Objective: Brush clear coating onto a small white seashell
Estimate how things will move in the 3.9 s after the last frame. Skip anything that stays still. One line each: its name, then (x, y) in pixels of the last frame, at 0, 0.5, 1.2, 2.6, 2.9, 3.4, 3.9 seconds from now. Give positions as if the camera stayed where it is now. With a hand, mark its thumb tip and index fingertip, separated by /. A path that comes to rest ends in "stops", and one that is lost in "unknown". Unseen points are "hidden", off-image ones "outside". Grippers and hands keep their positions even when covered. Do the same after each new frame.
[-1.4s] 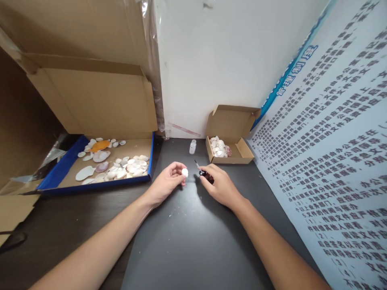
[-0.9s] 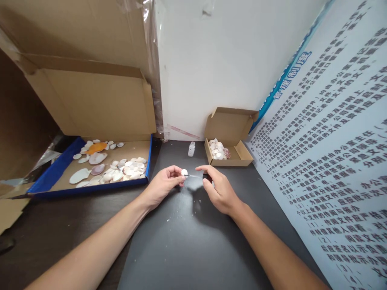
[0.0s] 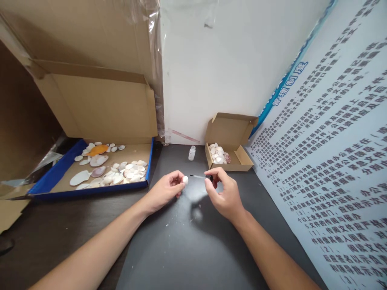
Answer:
small white seashell: (186, 180) (183, 179) (183, 183) (183, 187) (183, 185) (185, 185) (210, 174)
black bottle cap with applicator brush: (206, 178) (199, 182) (203, 182) (199, 186) (200, 188) (203, 185) (223, 170)
left hand: (191, 182)/(184, 185) (189, 184)/(183, 184) (186, 187)/(184, 187) (186, 191)/(183, 191) (187, 190)/(183, 190) (186, 185)/(181, 187) (199, 184)/(201, 182)
right hand: (205, 182)/(204, 179) (200, 186)/(197, 182) (202, 184)/(200, 180) (198, 191)/(196, 185) (200, 191)/(197, 186) (200, 188)/(199, 185) (226, 168)/(222, 167)

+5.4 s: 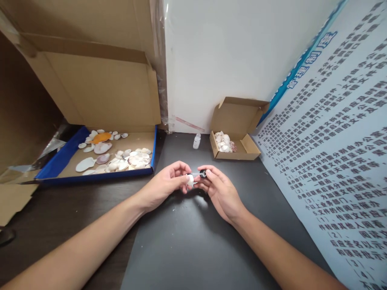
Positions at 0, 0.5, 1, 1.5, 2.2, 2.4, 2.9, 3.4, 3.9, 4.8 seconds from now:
small white seashell: (190, 180) (191, 179) (193, 175) (189, 175) (188, 170) (188, 169) (188, 172) (188, 174) (188, 175) (188, 178)
black bottle cap with applicator brush: (202, 174) (201, 173) (204, 171) (202, 173) (211, 170) (210, 170) (211, 170) (210, 171) (208, 172) (207, 174)
left hand: (195, 178)/(190, 174) (195, 176)/(192, 178) (195, 177)/(193, 176) (194, 174)/(190, 175) (192, 172)/(188, 174) (191, 170)/(189, 174) (191, 171)/(189, 177) (189, 174)/(188, 177) (191, 178)/(187, 178) (192, 179)/(187, 180)
right hand: (205, 171)/(199, 171) (206, 170)/(199, 169) (208, 169)/(202, 168) (206, 170)/(199, 169) (209, 170)/(207, 169) (209, 172)/(208, 169) (209, 172)/(208, 170) (209, 172)/(208, 170) (207, 174)/(206, 171) (207, 174)/(206, 173)

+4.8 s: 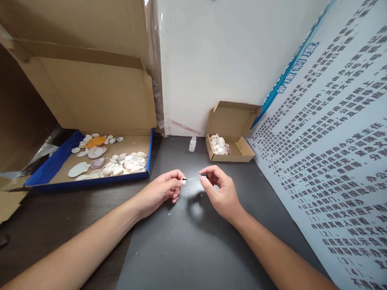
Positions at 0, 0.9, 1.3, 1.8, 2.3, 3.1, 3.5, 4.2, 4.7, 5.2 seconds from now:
small white seashell: (183, 181) (182, 179) (183, 178) (183, 179) (181, 178) (177, 178) (174, 178) (170, 162) (176, 171) (177, 173)
left hand: (187, 182)/(183, 184) (185, 179)/(182, 181) (187, 179)/(182, 181) (186, 179)/(180, 181) (185, 179)/(180, 180) (178, 181)/(174, 179) (176, 180)/(173, 178) (172, 167)/(167, 166) (178, 172)/(173, 173) (180, 175)/(174, 174)

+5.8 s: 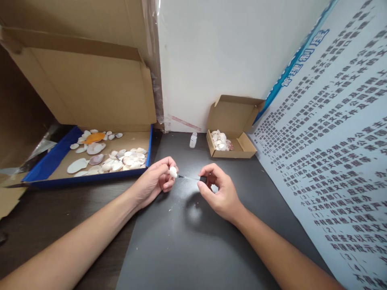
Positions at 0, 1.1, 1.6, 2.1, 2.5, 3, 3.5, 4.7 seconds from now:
small white seashell: (173, 172) (179, 168) stops
left hand: (176, 174)/(172, 171) (182, 170)/(175, 172) stops
right hand: (199, 185)/(200, 179) (200, 175)/(201, 171) (200, 176)/(203, 170) (199, 177)/(204, 174) (199, 177)/(203, 174) (201, 174)/(204, 171) (201, 176)/(201, 174) (198, 182)/(200, 180)

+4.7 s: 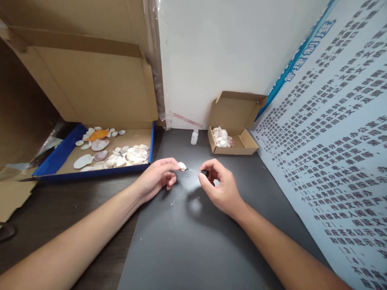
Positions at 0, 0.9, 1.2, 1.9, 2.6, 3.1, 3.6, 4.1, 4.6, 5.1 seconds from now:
black bottle cap with applicator brush: (203, 173) (206, 168) (208, 167) (206, 167) (206, 168) (205, 168) (206, 167) (204, 168) stops
left hand: (183, 168)/(178, 171) (187, 168)/(183, 171) (187, 170)/(184, 174) (190, 172)/(185, 174) (190, 173)/(186, 174) (190, 174)/(185, 175) (190, 174)/(185, 175) (187, 171)/(184, 173) (185, 169)/(182, 171) (183, 169)/(178, 170)
right hand: (199, 177)/(200, 175) (203, 170)/(205, 168) (206, 166)/(207, 166) (204, 168)/(204, 168) (203, 170)/(202, 168) (201, 170)/(202, 169) (202, 169)/(203, 168) (201, 170)/(202, 169) (202, 172)/(202, 172) (200, 173)/(202, 173)

